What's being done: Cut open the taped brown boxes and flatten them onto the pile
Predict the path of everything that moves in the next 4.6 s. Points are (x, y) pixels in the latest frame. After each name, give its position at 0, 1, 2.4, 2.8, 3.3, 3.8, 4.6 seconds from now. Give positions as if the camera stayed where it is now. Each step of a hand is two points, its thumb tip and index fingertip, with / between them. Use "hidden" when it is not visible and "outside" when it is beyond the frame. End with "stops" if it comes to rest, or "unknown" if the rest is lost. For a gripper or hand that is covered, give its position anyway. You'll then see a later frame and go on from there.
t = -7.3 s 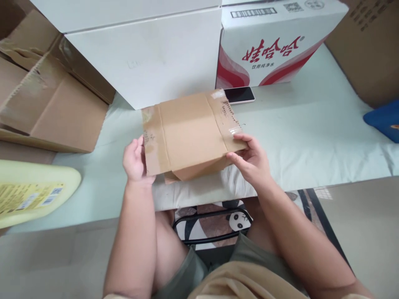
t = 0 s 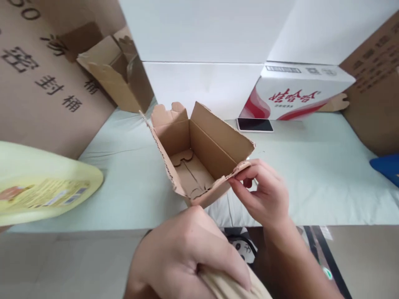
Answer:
small taped brown cardboard box: (196, 156) (231, 169) (225, 153) (254, 172) (237, 178) (226, 186) (239, 184)
white utility knife: hidden hidden hidden hidden (264, 162) (264, 162) (257, 159)
right hand: (231, 177)/(238, 188) (275, 185)/(279, 191) (266, 169)/(240, 153) (266, 170)/(248, 147) (240, 193)/(233, 171) (249, 174)/(244, 166) (264, 172)/(252, 159)

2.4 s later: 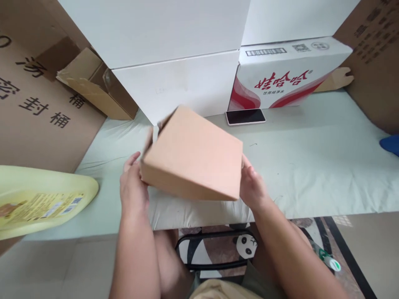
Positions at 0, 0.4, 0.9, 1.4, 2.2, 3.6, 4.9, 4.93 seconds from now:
small taped brown cardboard box: (192, 156) (215, 176) (199, 182) (198, 189) (209, 186) stops
white utility knife: hidden hidden (234, 162) (234, 162) (225, 159) (221, 173) (213, 177) (214, 178)
right hand: (243, 168)/(222, 151) (244, 168)/(230, 144) (220, 194)/(211, 171) (233, 172)/(228, 163) (233, 172)/(221, 160) (225, 184)/(212, 172) (223, 186)/(207, 176) (224, 187)/(208, 177)

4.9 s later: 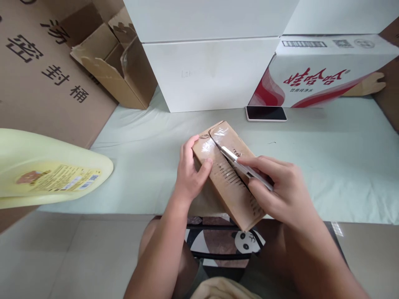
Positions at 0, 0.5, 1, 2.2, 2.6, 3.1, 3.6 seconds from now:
small taped brown cardboard box: (229, 176) (236, 175) hidden (225, 147) (230, 146) (226, 142) (229, 138)
white utility knife: (244, 168) (284, 168) (270, 148) hidden hidden hidden hidden
right hand: (255, 177)/(235, 166) (289, 170)/(280, 161) (268, 162)/(260, 159) (267, 161)/(268, 147) (279, 161)/(273, 147) (264, 156)/(263, 142) (250, 170)/(269, 142)

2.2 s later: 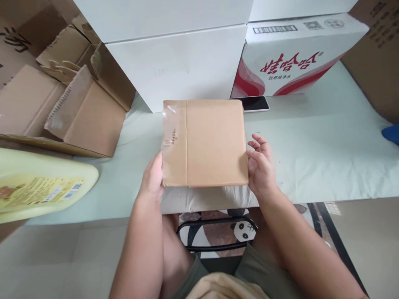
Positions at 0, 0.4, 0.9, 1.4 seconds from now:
small taped brown cardboard box: (204, 143) (209, 141) (206, 138) (207, 133)
left hand: (167, 146)/(180, 147) (193, 167)/(192, 151) (190, 156)/(180, 155) (181, 147)/(170, 142)
right hand: (247, 153)/(249, 138) (257, 151)/(253, 138) (243, 148)/(243, 134) (229, 163)/(245, 133)

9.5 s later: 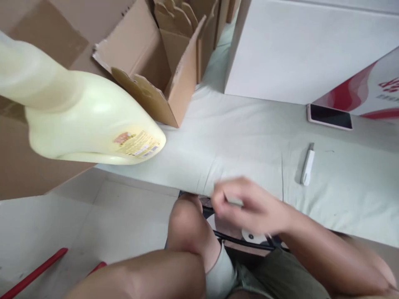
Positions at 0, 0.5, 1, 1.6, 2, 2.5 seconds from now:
small brown cardboard box with notched flaps: (153, 66) (161, 73) (246, 133) (246, 139) (242, 143) (244, 150)

